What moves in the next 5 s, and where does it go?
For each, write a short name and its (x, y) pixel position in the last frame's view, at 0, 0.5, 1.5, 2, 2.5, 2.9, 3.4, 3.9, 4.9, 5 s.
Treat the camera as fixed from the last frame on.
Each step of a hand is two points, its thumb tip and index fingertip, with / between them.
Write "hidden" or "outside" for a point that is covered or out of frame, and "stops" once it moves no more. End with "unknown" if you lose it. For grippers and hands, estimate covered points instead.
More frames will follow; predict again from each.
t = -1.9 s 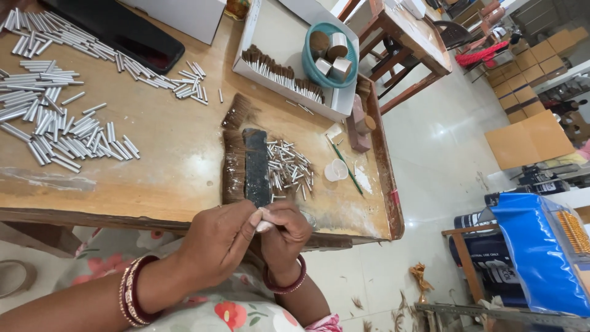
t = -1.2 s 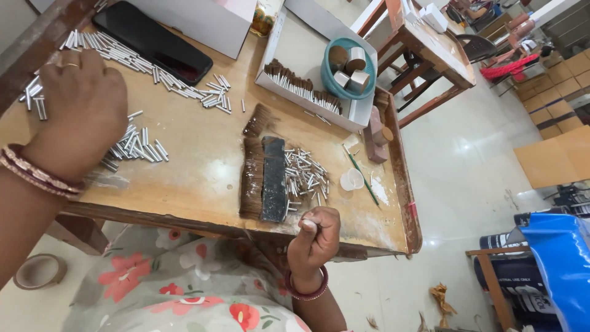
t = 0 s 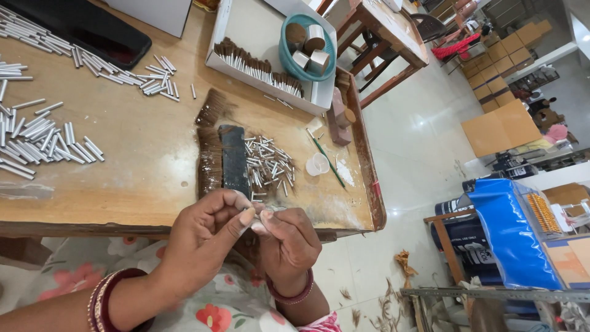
small silver tube: (29, 103) (29, 103) (29, 103) (29, 103) (29, 103) (29, 103) (29, 103) (29, 103) (247, 203) (250, 206)
tuft of brown bristles: hidden hidden hidden hidden hidden hidden (245, 209) (247, 213) (268, 208) (270, 210)
left hand: (248, 216)/(250, 215) (243, 221)/(246, 221) (235, 223)/(238, 219) (237, 217)/(219, 156) (193, 201)/(185, 162) (210, 213)/(207, 200) (239, 213)/(231, 218) (234, 213)/(229, 221) (249, 197)/(252, 199) (247, 199)/(251, 200)
right hand: (257, 222)/(268, 216) (258, 227)/(269, 220) (254, 218)/(259, 220) (238, 213)/(243, 200) (215, 205)/(217, 202) (221, 204)/(223, 198) (250, 214)/(253, 209) (246, 219)/(248, 215) (277, 216)/(272, 213) (277, 216)/(273, 212)

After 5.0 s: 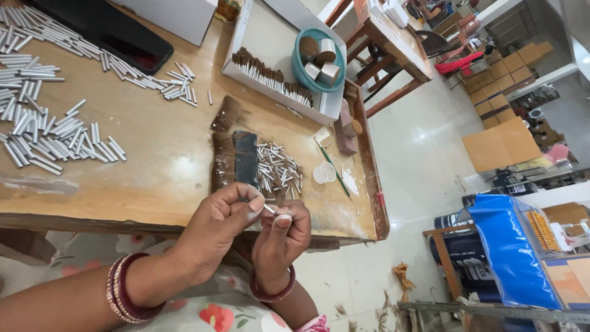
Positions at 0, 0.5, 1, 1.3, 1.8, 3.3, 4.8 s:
small silver tube: (267, 208) (271, 220) (272, 225) (272, 232) (268, 234) hidden hidden
tuft of brown bristles: (278, 213) (277, 225) hidden hidden hidden hidden hidden
left hand: (257, 202)/(260, 203) (255, 212)/(259, 211) (255, 224)/(260, 221) (255, 228)/(259, 230) (249, 235)/(254, 233) (205, 208)/(204, 177) (236, 221)/(226, 221)
right hand: (285, 219)/(281, 216) (280, 230)/(287, 225) (277, 229)/(284, 229) (272, 230)/(278, 230) (269, 231)/(272, 233) (222, 207)/(224, 204) (253, 222)/(255, 219)

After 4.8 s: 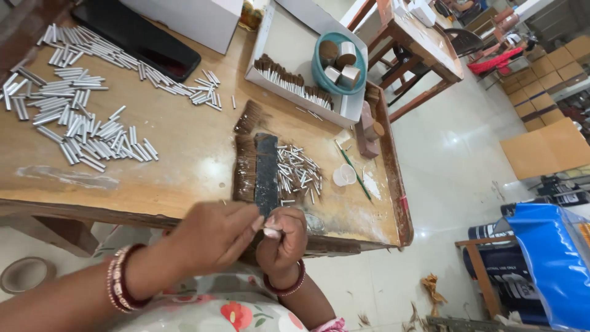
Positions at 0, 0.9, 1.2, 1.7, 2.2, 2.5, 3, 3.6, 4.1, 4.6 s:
small silver tube: hidden (281, 205) (281, 214) (280, 221) (280, 226) (280, 230) hidden hidden hidden hidden
tuft of brown bristles: (268, 224) (291, 213) (291, 219) (285, 224) hidden hidden hidden hidden hidden hidden
left hand: (254, 222)/(244, 222) (272, 201)/(275, 200) (270, 207)/(275, 208) (271, 219)/(274, 218) (267, 223)/(271, 224) (271, 228)/(275, 227) (248, 217)/(234, 153) (221, 192)/(208, 146) (231, 215)/(234, 193) (234, 211)/(231, 195)
right hand: (271, 224)/(273, 221) (295, 222)/(292, 217) (298, 224)/(296, 219) (280, 225)/(290, 222) (283, 231)/(294, 226) (283, 229)/(289, 228) (291, 199)/(301, 188) (251, 219)/(262, 213) (242, 205)/(245, 199) (271, 205)/(276, 199)

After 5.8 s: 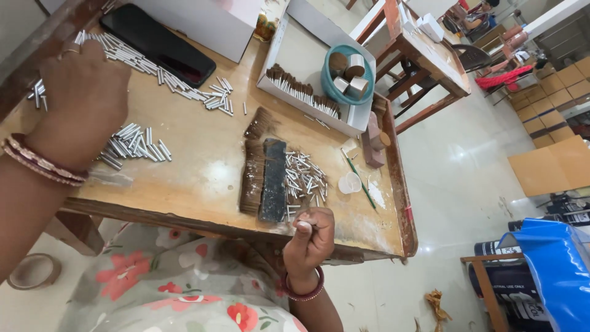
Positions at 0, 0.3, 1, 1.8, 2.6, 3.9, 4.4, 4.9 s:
black metal bar: (274, 181) (274, 181) (274, 181) (274, 181) (274, 181) (272, 176) (266, 170) (266, 170)
small silver tube: hidden hidden (289, 218) (288, 229) (288, 234) hidden hidden hidden
left hand: (113, 86)/(115, 85) (111, 82)/(110, 77) (280, 210)/(283, 212) (277, 225)/(281, 224) (277, 232)/(282, 231) (253, 199)/(242, 155) (243, 215)/(243, 193) (252, 215)/(247, 198)
right hand: (303, 224)/(304, 219) (302, 221)/(304, 217) (306, 228)/(303, 223) (293, 241)/(308, 233) (287, 237)/(298, 234) (263, 221)/(274, 211) (253, 206)/(254, 202) (282, 216)/(287, 209)

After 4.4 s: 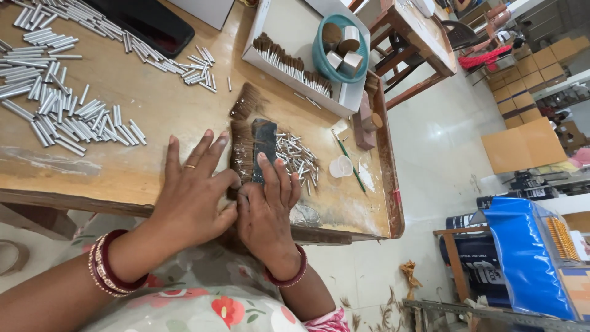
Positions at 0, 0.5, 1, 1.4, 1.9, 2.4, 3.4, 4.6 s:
small silver tube: hidden hidden hidden hidden hidden (282, 205) (281, 221) hidden
tuft of brown bristles: hidden (277, 202) (268, 210) (280, 215) (290, 209) (292, 212) hidden hidden
left hand: (232, 205)/(232, 182) (243, 206)/(237, 188) (263, 216)/(254, 219) (196, 147)/(200, 138) (129, 79)/(124, 69) (271, 197)/(276, 198) (268, 218)/(274, 216) (256, 198)/(249, 149)
right hand: (243, 195)/(243, 191) (275, 206)/(279, 199) (264, 216)/(271, 209) (290, 215)/(289, 212) (294, 212)/(296, 207) (299, 218)/(295, 211) (285, 228)/(299, 222) (259, 209)/(270, 196)

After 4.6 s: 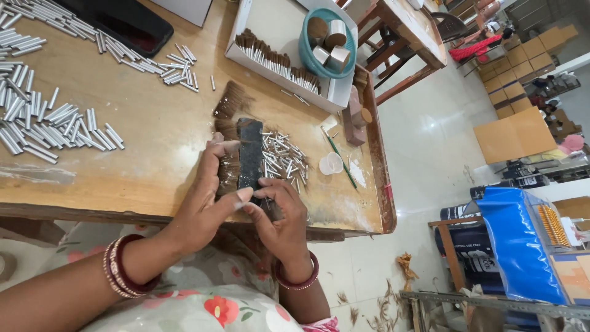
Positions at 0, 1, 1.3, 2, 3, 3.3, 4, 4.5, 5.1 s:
small silver tube: hidden hidden hidden hidden hidden (264, 196) (266, 216) (266, 221) (265, 226)
tuft of brown bristles: hidden hidden (262, 200) (259, 205) (279, 206) (275, 202) (272, 218) hidden hidden
left hand: (244, 193)/(235, 144) (221, 199)/(219, 187) (232, 198)/(228, 183) (250, 209)/(242, 213) (153, 102)/(161, 96) (254, 190)/(258, 192) (253, 212)/(260, 211) (254, 218)/(258, 218) (252, 224)/(259, 225)
right hand: (248, 205)/(259, 191) (233, 192)/(236, 185) (261, 203)/(265, 196) (259, 206)/(261, 205) (282, 210)/(283, 204) (281, 210)/(276, 205) (273, 219)/(280, 217) (268, 224)/(282, 218) (267, 223)/(274, 224)

